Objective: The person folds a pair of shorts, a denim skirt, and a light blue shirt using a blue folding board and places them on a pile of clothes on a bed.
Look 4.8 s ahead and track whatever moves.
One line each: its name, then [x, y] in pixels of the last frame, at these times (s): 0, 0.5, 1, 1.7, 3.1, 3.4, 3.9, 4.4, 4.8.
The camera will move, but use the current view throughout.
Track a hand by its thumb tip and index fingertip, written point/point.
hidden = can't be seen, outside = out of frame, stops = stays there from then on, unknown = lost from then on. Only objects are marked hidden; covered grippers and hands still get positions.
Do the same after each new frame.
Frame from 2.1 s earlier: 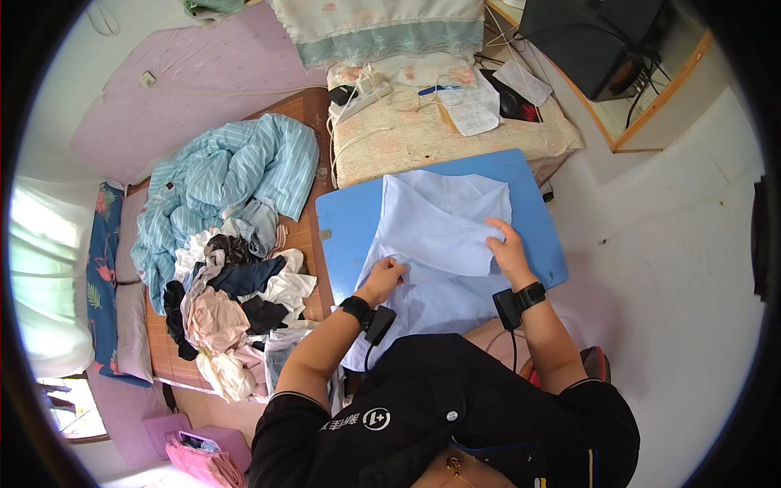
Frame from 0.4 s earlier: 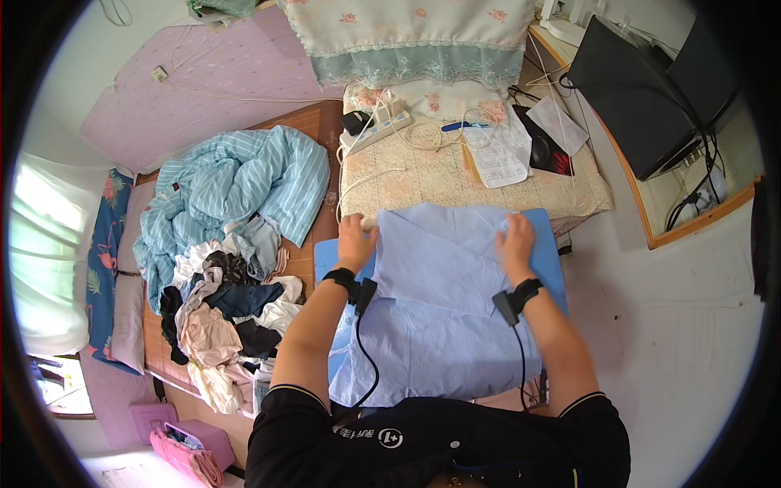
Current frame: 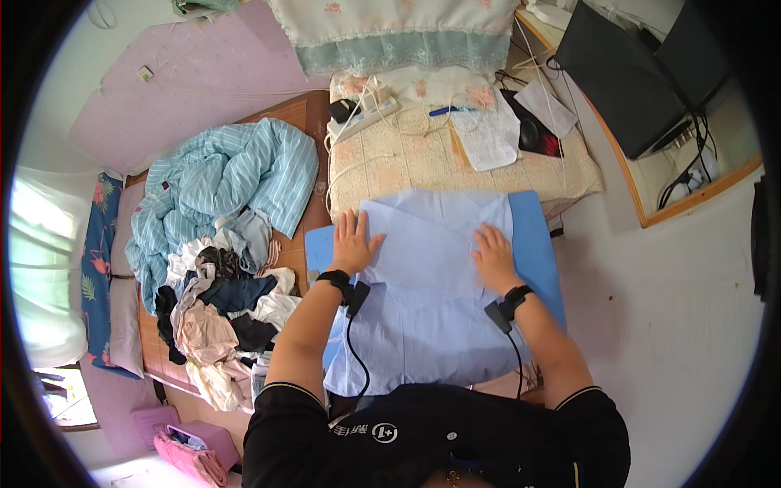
light blue shirt with ties: [430, 289] [431, 293] [428, 298] [421, 335] [421, 263] [426, 257] [431, 279] [431, 296] [430, 294]
left hand: [378, 236]/[362, 210] [333, 321]/[323, 314] [327, 352]/[319, 346] [307, 358]/[318, 359] [333, 270]/[331, 275] [332, 268]/[332, 275] [337, 306]/[331, 306] [352, 264]/[357, 246] [336, 262]/[332, 255]
right hand: [476, 251]/[477, 231] [518, 294]/[525, 285] [516, 341]/[524, 337] [531, 361]/[528, 349] [504, 271]/[501, 269] [512, 245]/[515, 254] [523, 291]/[527, 296] [513, 248]/[526, 233] [529, 240]/[531, 241]

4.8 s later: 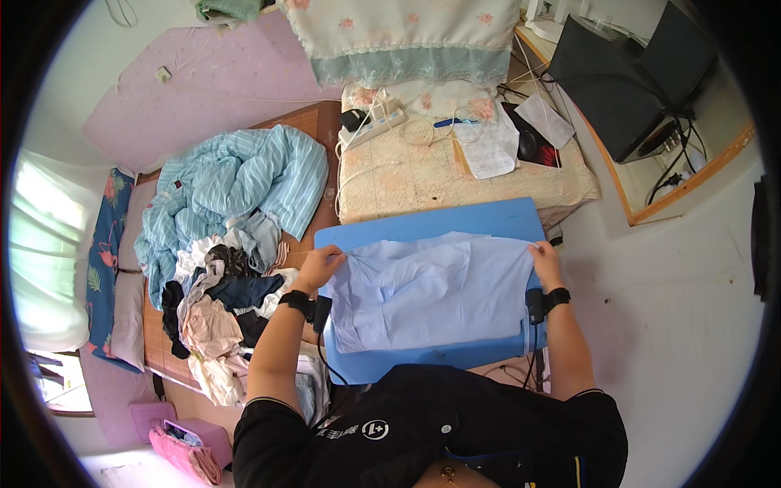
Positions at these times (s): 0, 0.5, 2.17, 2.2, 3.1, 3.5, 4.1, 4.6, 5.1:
light blue shirt with ties: [432, 293] [433, 285] [438, 272] [438, 272] [438, 257] [435, 275] [457, 244] [497, 257] [518, 267]
left hand: [344, 259]/[340, 253] [326, 250]/[327, 252] [422, 301]/[418, 271] [434, 313]/[432, 282] [416, 222]/[425, 216] [417, 221]/[434, 212] [435, 156]/[438, 137] [479, 189]/[477, 179] [433, 218]/[437, 219]
right hand: [528, 245]/[530, 246] [536, 237]/[536, 235] [519, 289]/[526, 277] [526, 295]/[533, 285] [494, 295]/[498, 292] [443, 327]/[452, 320] [519, 244]/[520, 218] [564, 246]/[560, 230] [468, 293]/[466, 282]

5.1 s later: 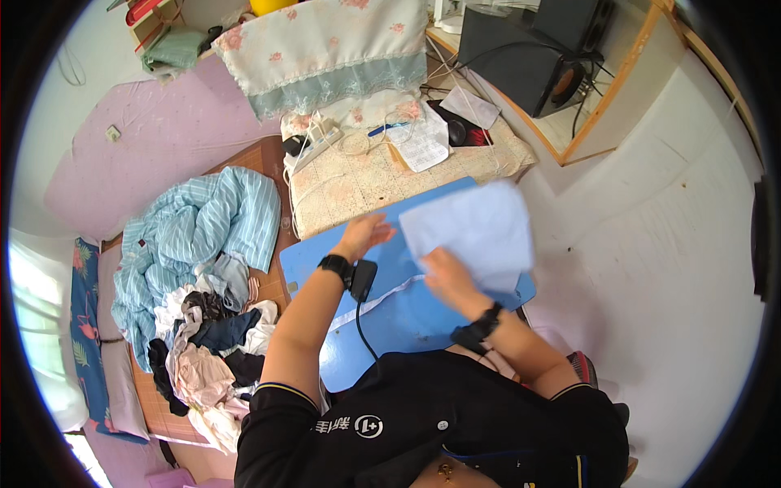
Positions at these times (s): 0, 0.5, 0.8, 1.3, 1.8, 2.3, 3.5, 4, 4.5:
light blue shirt with ties: [470, 234] [433, 278] [433, 281] [417, 262] stops
left hand: [382, 212]/[386, 214] [379, 252]/[372, 255] [393, 236]/[381, 243] [367, 240]/[359, 250] [358, 318]/[343, 306] [369, 344]/[361, 348] [359, 295]/[358, 286] [367, 314]/[374, 322] [376, 304]/[384, 310]
right hand: [431, 270]/[426, 260] [467, 217]/[475, 215] [468, 226]/[475, 235] [461, 245]/[473, 228] [431, 332]/[441, 325] [413, 334]/[422, 331] [441, 349]/[440, 344] [447, 212]/[444, 204] [390, 333]/[386, 316]

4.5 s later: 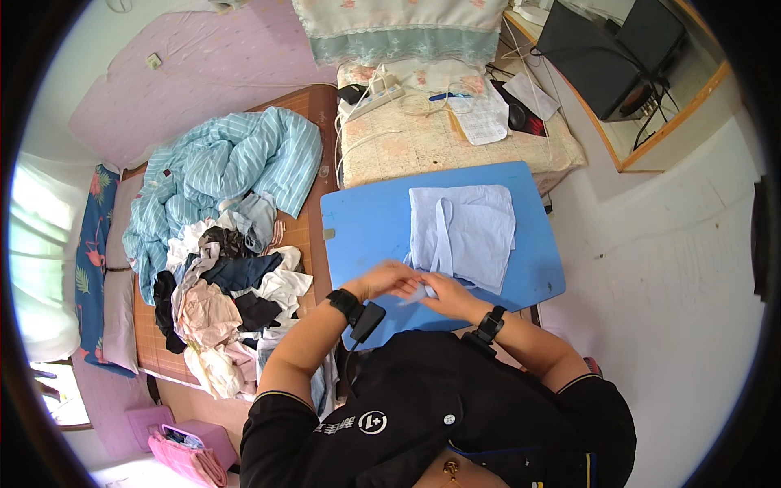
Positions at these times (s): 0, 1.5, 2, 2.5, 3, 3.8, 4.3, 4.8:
light blue shirt with ties: [461, 235] [458, 224] [455, 219] [449, 219] [450, 222] [453, 219] stops
left hand: [414, 267]/[420, 276] [417, 205]/[413, 211] [404, 220]/[398, 222] [427, 238]/[413, 230] [460, 147]/[457, 148] [460, 203]/[459, 206] [430, 174]/[426, 187] [437, 191]/[445, 174]
right hand: [422, 299]/[420, 281] [481, 340]/[485, 350] [714, 378]/[691, 395] [569, 115]/[550, 131] [457, 153]/[445, 143] [622, 33]/[604, 17] [486, 258]/[475, 253] [485, 249]/[479, 244]

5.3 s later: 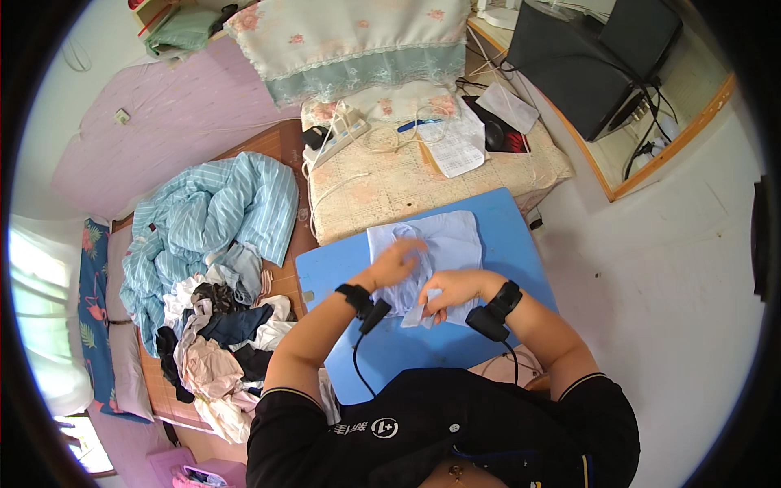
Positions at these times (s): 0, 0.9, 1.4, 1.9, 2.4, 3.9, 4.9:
light blue shirt with ties: [430, 260] [422, 268] [422, 270] [425, 267] [432, 269] [292, 429] [286, 425]
left hand: [414, 259]/[422, 245] [416, 290]/[410, 294] [401, 286]/[399, 293] [408, 292]/[399, 283] [409, 269]/[371, 264] [308, 436]/[277, 439] [321, 433]/[282, 423]
right hand: [426, 311]/[426, 314] [420, 224]/[422, 220] [410, 252]/[411, 240] [418, 263]/[417, 240] [465, 259]/[476, 250] [301, 404]/[274, 396] [306, 409]/[280, 396]

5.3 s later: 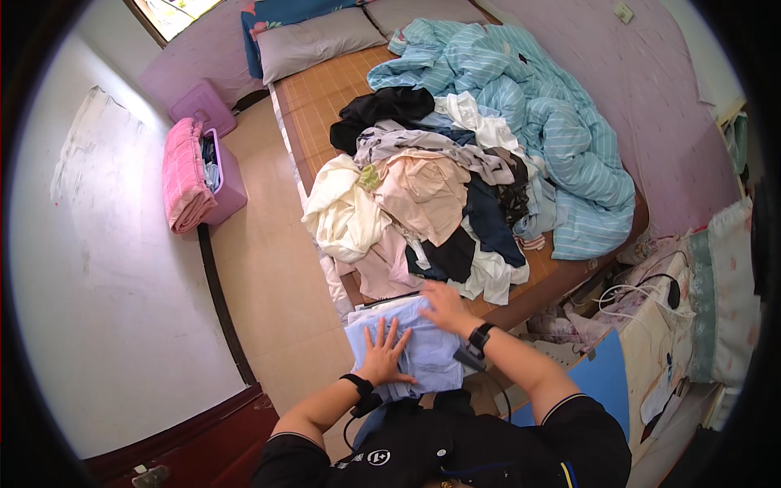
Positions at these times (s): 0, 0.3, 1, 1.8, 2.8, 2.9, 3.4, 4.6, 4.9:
pale pink garment with red trim: [422, 194] [422, 194] [421, 197] [599, 348] [563, 397] [568, 399] [566, 399] [619, 448] [597, 429]
left hand: [414, 379]/[409, 327] [411, 317]/[393, 278] [409, 247]/[401, 244] [644, 334]/[643, 328] [583, 382]/[568, 386] [589, 380]/[574, 385] [583, 392]/[582, 389] [647, 388]/[648, 386] [572, 353]/[566, 350]
right hand: [421, 309]/[423, 290] [416, 213]/[412, 198] [464, 243]/[459, 240] [646, 429]/[654, 420] [602, 390]/[609, 386] [592, 395]/[598, 385] [587, 401]/[597, 392] [587, 471]/[590, 464] [578, 438]/[579, 428]

